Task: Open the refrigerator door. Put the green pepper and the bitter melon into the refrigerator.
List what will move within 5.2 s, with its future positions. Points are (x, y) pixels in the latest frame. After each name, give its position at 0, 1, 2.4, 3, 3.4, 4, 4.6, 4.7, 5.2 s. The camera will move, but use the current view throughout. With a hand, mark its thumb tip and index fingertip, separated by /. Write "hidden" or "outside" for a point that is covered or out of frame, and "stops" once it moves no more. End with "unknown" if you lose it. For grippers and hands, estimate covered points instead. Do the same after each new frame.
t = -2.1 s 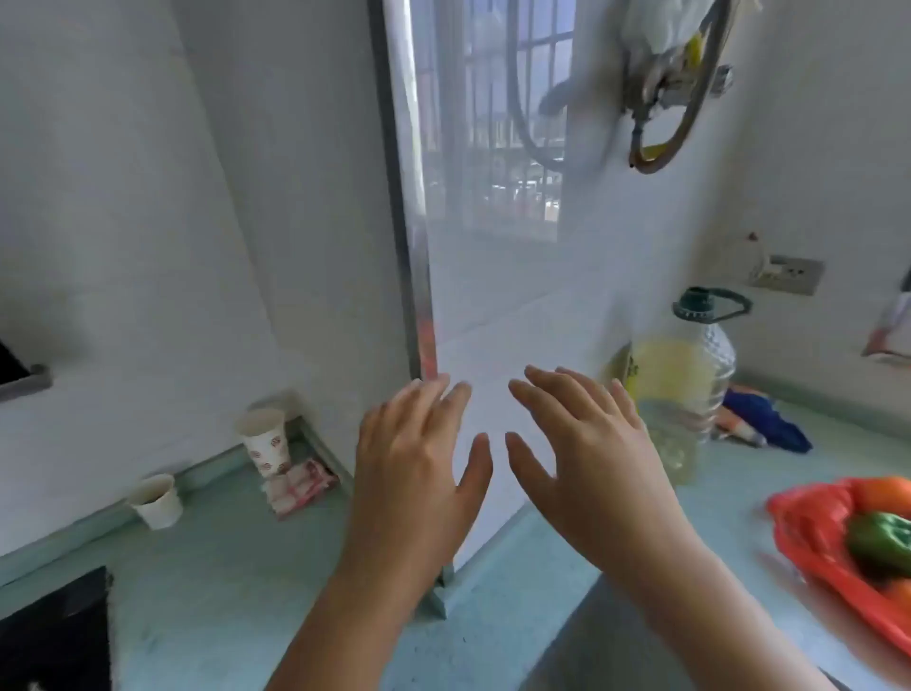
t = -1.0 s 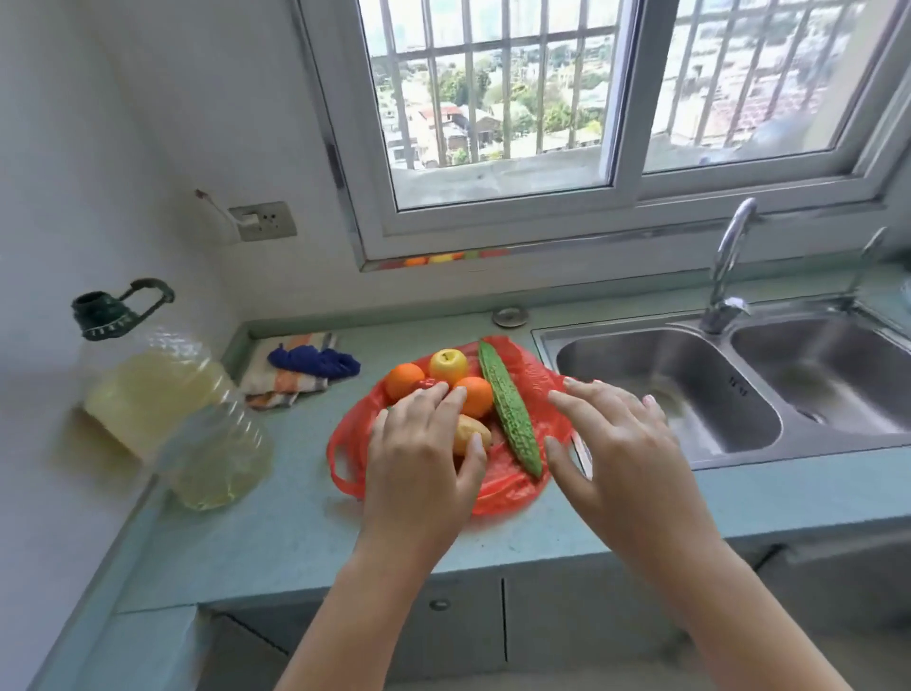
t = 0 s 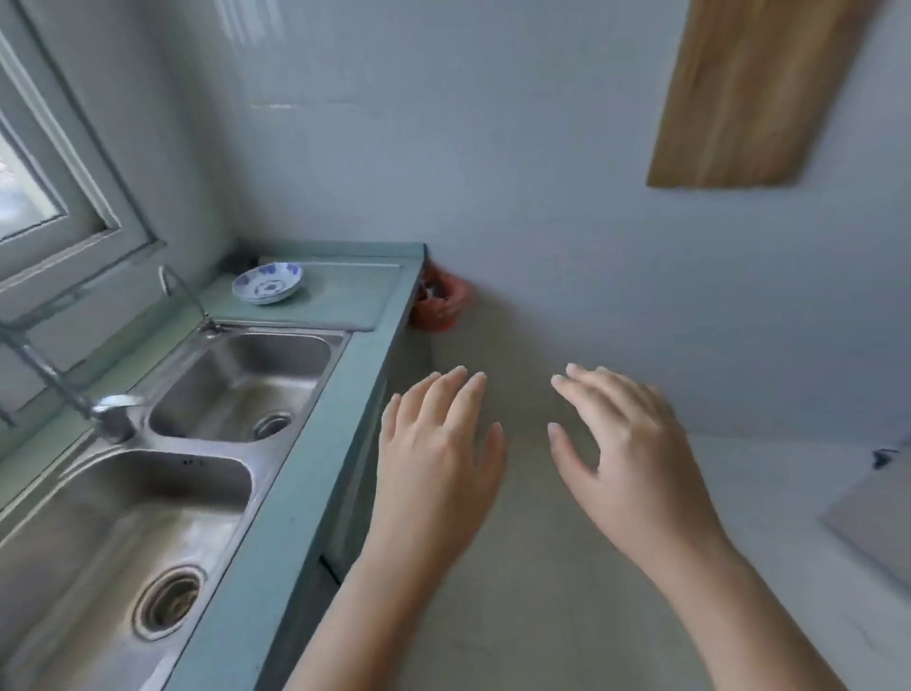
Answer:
left hand: (492, 422)/(476, 382) outside/(907, 226) outside outside outside outside outside outside outside
right hand: (556, 419)/(557, 382) outside outside outside outside outside outside outside outside

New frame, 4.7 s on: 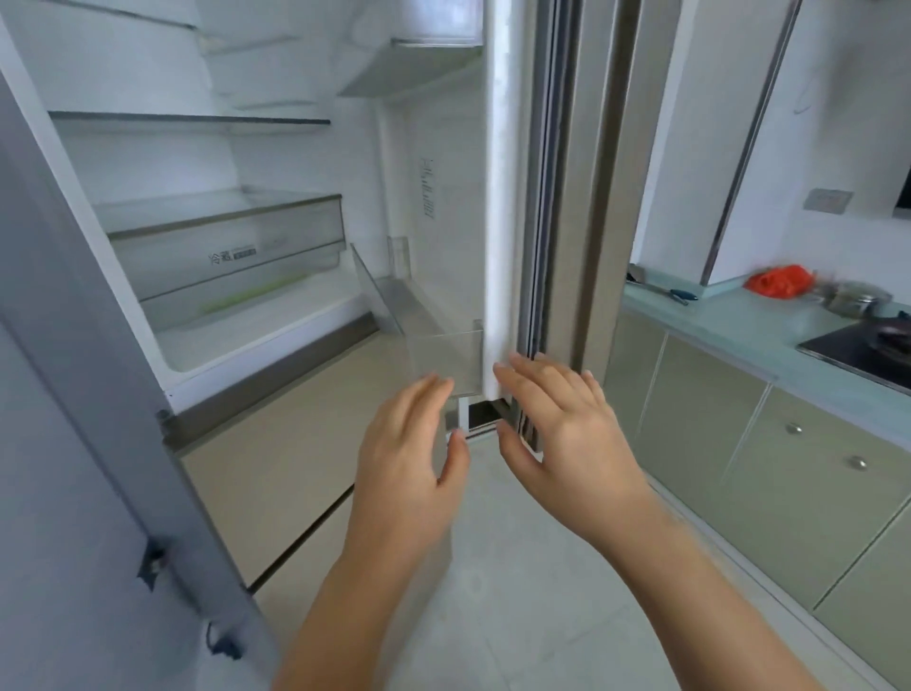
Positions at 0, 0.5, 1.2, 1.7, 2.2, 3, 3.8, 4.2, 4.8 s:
beige upper refrigerator door: (498, 185) (530, 169) (600, 134) (568, 127) (573, 152) stops
left hand: (456, 423)/(448, 378) (437, 370)/(429, 339) (580, 305)/(574, 281) (597, 295)/(598, 264) (637, 255)/(635, 238) outside unknown
right hand: (503, 419)/(497, 370) (473, 359)/(472, 307) (624, 304)/(626, 273) (638, 275)/(646, 255) (671, 254)/(674, 242) outside unknown

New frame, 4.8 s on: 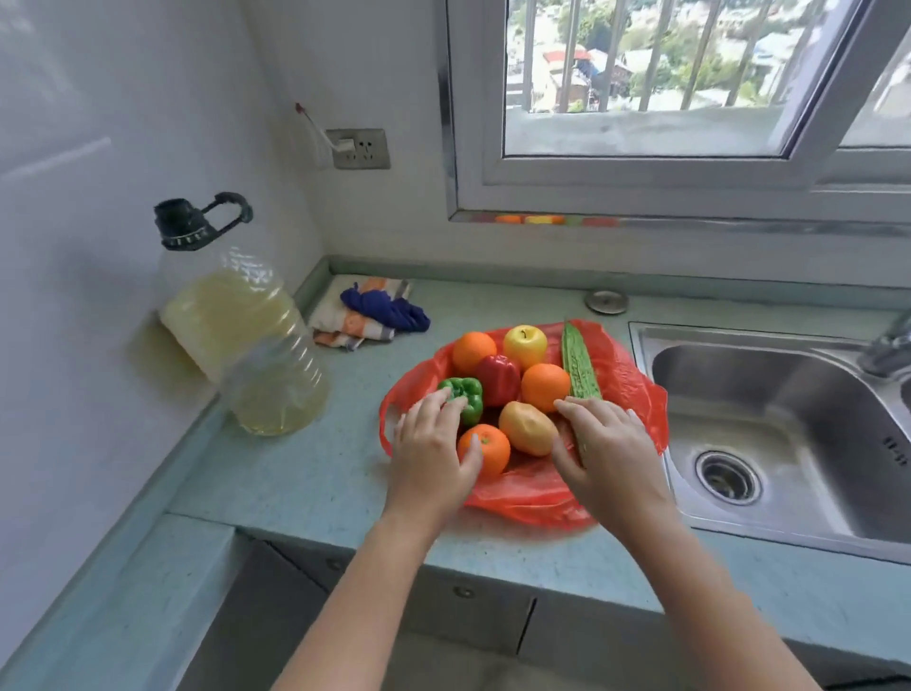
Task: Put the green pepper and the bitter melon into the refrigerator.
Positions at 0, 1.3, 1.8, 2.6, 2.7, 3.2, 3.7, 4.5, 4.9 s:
green bell pepper: (461, 399) (459, 388) (510, 338) outside outside hidden hidden hidden hidden
green bitter melon: (581, 370) (586, 381) (634, 338) outside hidden hidden hidden hidden hidden
left hand: (473, 437)/(461, 400) (475, 408)/(453, 360) (532, 369)/(515, 307) outside unknown
right hand: (554, 441)/(557, 410) (580, 422)/(595, 388) (614, 390)/(643, 347) outside unknown

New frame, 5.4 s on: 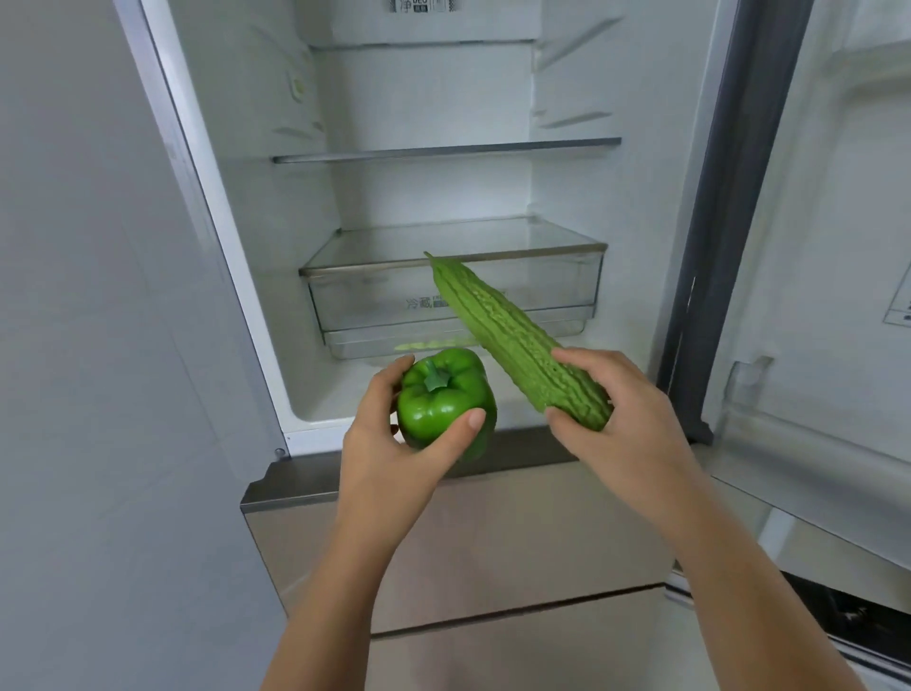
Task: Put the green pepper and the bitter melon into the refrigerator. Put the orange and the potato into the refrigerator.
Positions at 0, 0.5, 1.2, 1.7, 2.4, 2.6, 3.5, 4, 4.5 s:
green bell pepper: (446, 400) (393, 257) (472, 210) (502, 206) (498, 205) (496, 205) (488, 205) (488, 205) hidden
green bitter melon: (518, 342) (454, 236) (515, 203) (546, 213) (539, 206) (537, 204) (535, 216) (535, 216) hidden
left hand: (491, 414)/(424, 355) (418, 255)/(379, 224) (488, 196)/(464, 174) (516, 185)/(489, 171) (516, 191)/(488, 171) (515, 196)/(482, 171) (504, 312)/(505, 300) (674, 443)/(687, 416) unknown
right hand: (548, 411)/(546, 349) (477, 274)/(472, 232) (521, 214)/(518, 188) (540, 215)/(541, 194) (536, 206)/(544, 188) (535, 203)/(544, 184) (543, 311)/(561, 300) (740, 469)/(774, 441) unknown

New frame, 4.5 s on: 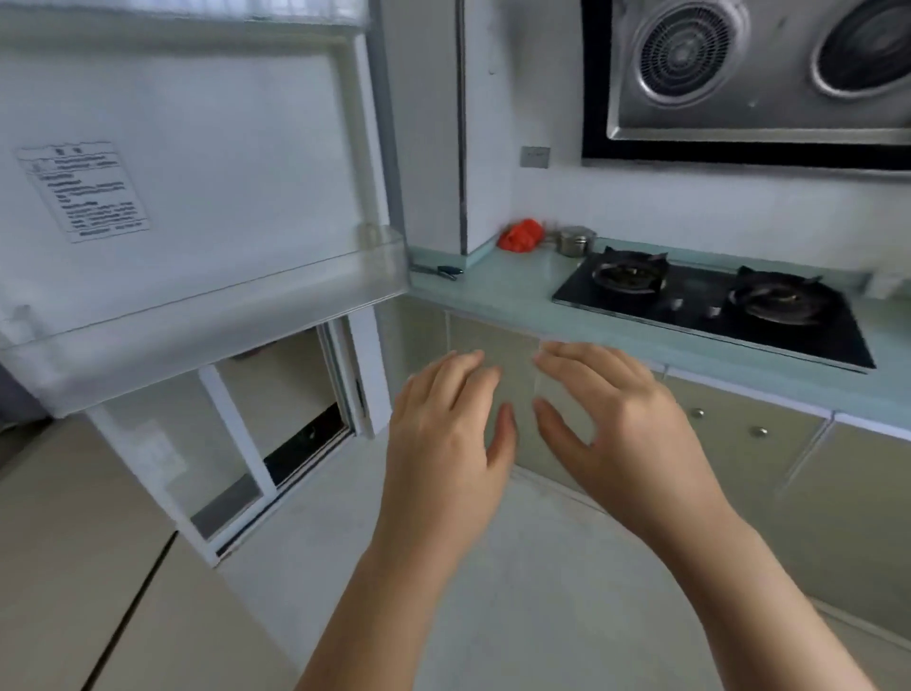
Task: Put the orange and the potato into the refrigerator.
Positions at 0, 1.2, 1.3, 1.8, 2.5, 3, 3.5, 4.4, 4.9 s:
left hand: (501, 402)/(491, 376) outside outside outside outside outside outside outside unknown
right hand: (541, 396)/(537, 358) outside outside outside outside unknown

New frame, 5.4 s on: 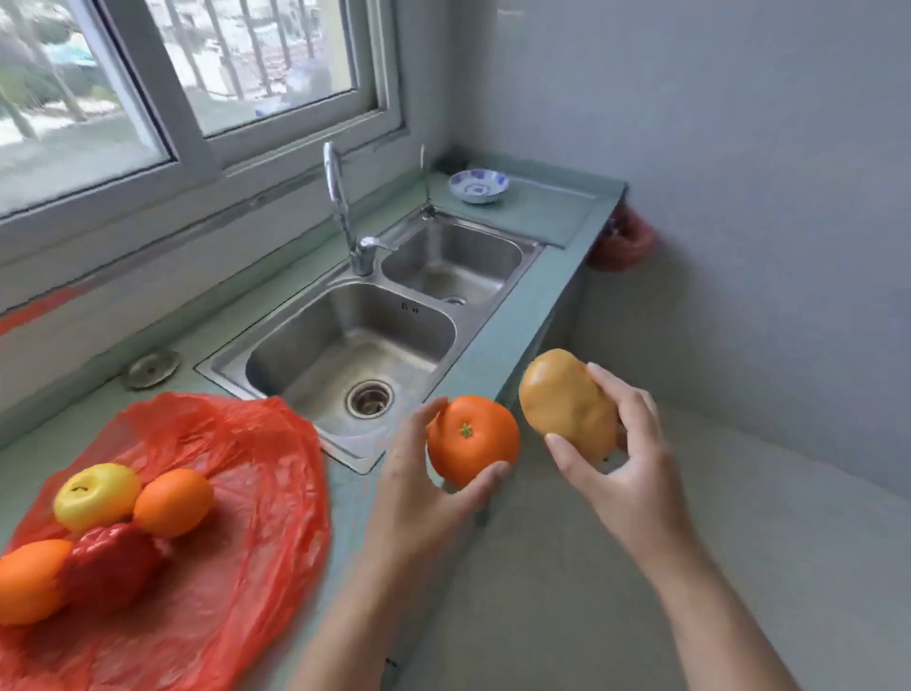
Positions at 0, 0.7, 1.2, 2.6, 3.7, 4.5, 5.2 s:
orange with green stem: (473, 442) outside outside hidden hidden hidden hidden
yellow-brown potato: (568, 406) outside outside hidden hidden hidden hidden
left hand: (511, 477)/(465, 409) outside outside unknown
right hand: (552, 441)/(584, 365) outside outside unknown

